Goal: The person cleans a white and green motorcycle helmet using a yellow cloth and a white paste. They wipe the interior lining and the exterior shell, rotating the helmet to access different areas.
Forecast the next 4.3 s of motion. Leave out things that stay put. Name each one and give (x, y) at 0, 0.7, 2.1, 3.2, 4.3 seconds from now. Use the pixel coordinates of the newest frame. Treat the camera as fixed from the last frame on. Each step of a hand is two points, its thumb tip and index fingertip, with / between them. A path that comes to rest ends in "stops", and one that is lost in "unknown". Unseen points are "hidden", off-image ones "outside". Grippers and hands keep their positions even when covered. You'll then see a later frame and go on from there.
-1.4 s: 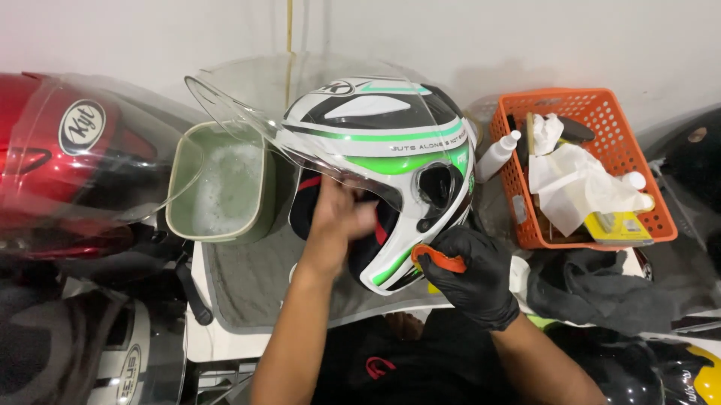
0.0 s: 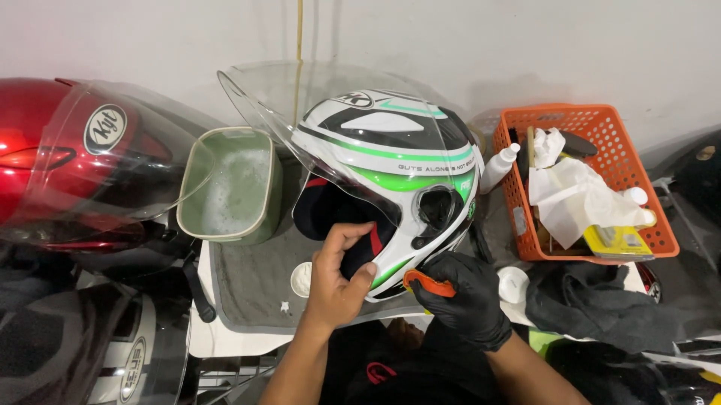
yellow and orange cloth: (426, 283) (425, 293) (422, 290) (421, 293) (419, 296)
left hand: (372, 262)/(371, 230) (364, 273)/(371, 237) (364, 268)/(369, 238) (360, 274)/(365, 246) (359, 276)/(367, 247)
right hand: (409, 274)/(433, 286) (408, 285)/(430, 290) (405, 284)/(433, 293) (404, 286)/(426, 292) (402, 293)/(422, 298)

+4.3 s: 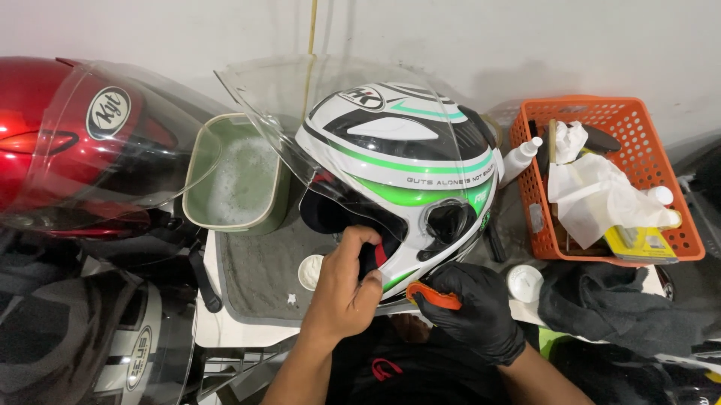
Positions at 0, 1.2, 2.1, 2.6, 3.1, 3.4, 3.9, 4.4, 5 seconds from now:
white and green motorcycle helmet: (400, 180) (400, 180) (399, 182) (399, 183) (397, 181) (399, 186) (401, 183) (414, 184) (416, 191)
yellow and orange cloth: (431, 296) (430, 296) (429, 298) (430, 297) (437, 298) (484, 278) (492, 249) (499, 254) (508, 332)
left hand: (371, 274)/(379, 244) (375, 274)/(379, 244) (370, 275)/(379, 249) (370, 275)/(379, 246) (414, 288)/(383, 220) (405, 289)/(389, 226) (394, 287)/(384, 245) (400, 282)/(402, 240) (336, 310)/(315, 287)
right hand: (414, 292)/(435, 298) (414, 294)/(431, 293) (414, 291)/(435, 300) (414, 291)/(438, 301) (420, 291)/(436, 296) (511, 252)/(525, 258) (512, 205)/(501, 211) (516, 209)/(522, 201) (524, 310)/(528, 289)

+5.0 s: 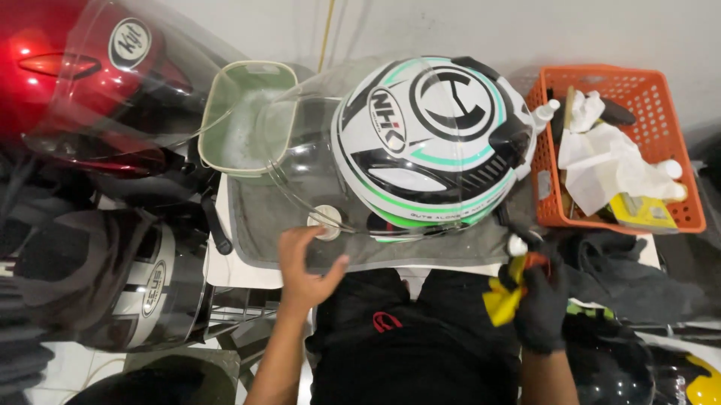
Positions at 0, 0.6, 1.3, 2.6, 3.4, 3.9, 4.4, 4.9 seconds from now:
yellow and orange cloth: (507, 292) (492, 320) (490, 323) (436, 328) (419, 302) (411, 297) (432, 313) (477, 296)
small jar of white paste: (324, 222) (324, 222) (302, 273) (383, 294) (387, 292) (387, 294) (292, 247) (281, 236)
left hand: (346, 255)/(326, 232) (343, 236)/(312, 215) (316, 295)/(306, 255) (397, 314)/(385, 271) (401, 307)/(390, 268) (399, 299)/(395, 271) (312, 260)/(284, 232) (376, 269)/(362, 209)
right hand: (525, 273)/(531, 254) (509, 290)/(507, 284) (503, 293)/(506, 283) (416, 310)/(425, 313) (407, 306)/(417, 295) (402, 301)/(411, 287) (432, 328)/(436, 306) (486, 328)/(481, 302)

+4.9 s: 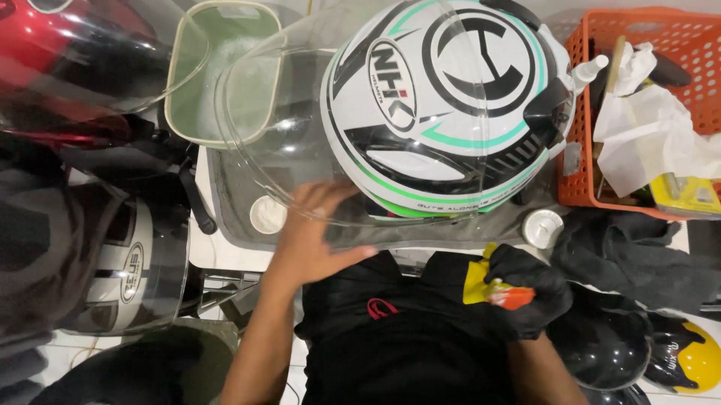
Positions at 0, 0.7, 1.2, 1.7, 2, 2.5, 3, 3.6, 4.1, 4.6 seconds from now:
white and green motorcycle helmet: (445, 109) (435, 106) (445, 119) (443, 119) (445, 123) (466, 115) (484, 98) (489, 65) (492, 62) (485, 61)
yellow and orange cloth: (484, 283) (529, 317) (527, 326) (521, 314) (529, 323) (549, 346) (548, 296) (518, 209) (514, 210) (512, 200)
left hand: (375, 257)/(359, 189) (372, 223)/(399, 199) (391, 240)/(387, 173) (402, 230)/(400, 177) (409, 230)/(410, 189) (424, 238)/(436, 188) (443, 219)/(439, 183) (432, 225)/(469, 117) (436, 223)/(490, 138) (442, 219)/(475, 144)
right hand: (493, 318)/(489, 289) (608, 305)/(559, 311) (579, 304)/(556, 318) (588, 295)/(565, 294) (587, 303)/(562, 316) (596, 337)/(585, 339) (611, 269)/(570, 274) (521, 191)/(537, 175) (510, 195)/(527, 181) (502, 187)/(520, 177)

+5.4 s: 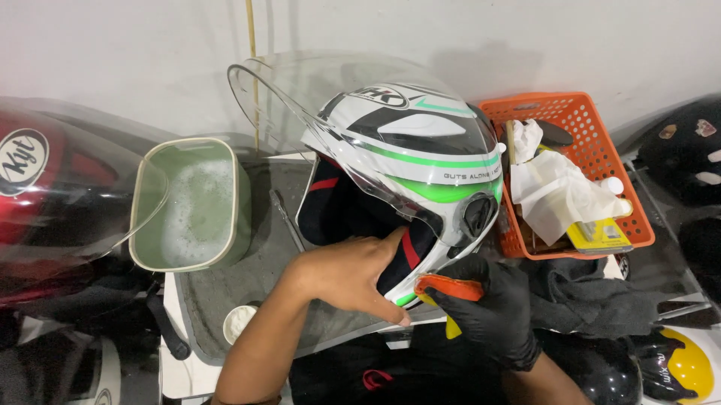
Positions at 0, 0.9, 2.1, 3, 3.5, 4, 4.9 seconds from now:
yellow and orange cloth: (445, 294) (443, 295) (456, 279) (452, 281) (450, 279) (450, 274) (436, 285)
left hand: (405, 325)/(414, 251) (410, 328)/(408, 256) (408, 322)/(406, 253) (406, 319)/(403, 254) (405, 317)/(405, 253) (402, 315)/(404, 254) (398, 318)/(398, 260)
right hand: (429, 287)/(446, 279) (429, 290)/(449, 282) (442, 265)/(468, 268) (425, 272)/(458, 276) (427, 262)/(459, 278) (429, 255)/(462, 276) (413, 278)/(447, 283)

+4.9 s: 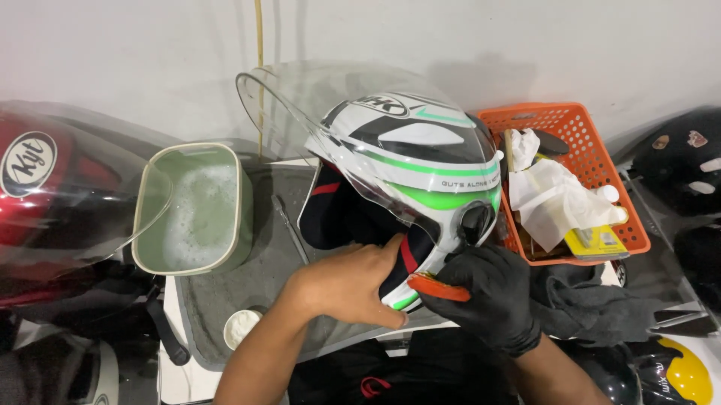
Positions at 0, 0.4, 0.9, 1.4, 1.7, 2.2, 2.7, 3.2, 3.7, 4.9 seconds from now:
yellow and orange cloth: (437, 288) (444, 283) (446, 279) (433, 289) (446, 279) (433, 290) (431, 291) (436, 287) (451, 278) (455, 284)
left hand: (400, 321)/(400, 264) (403, 318)/(405, 269) (403, 316)/(401, 271) (407, 321)/(405, 270) (404, 319)/(400, 270) (406, 320)/(407, 269) (407, 323)/(407, 274) (405, 322)/(410, 277) (408, 321)/(411, 273) (404, 324)/(406, 276)
right hand: (415, 282)/(448, 286) (418, 270)/(455, 284) (423, 266)/(456, 281) (406, 287)/(448, 283) (429, 259)/(464, 286) (405, 286)/(450, 288) (408, 287)/(446, 288) (417, 276)/(450, 286) (432, 262)/(462, 277) (431, 284)/(437, 270)

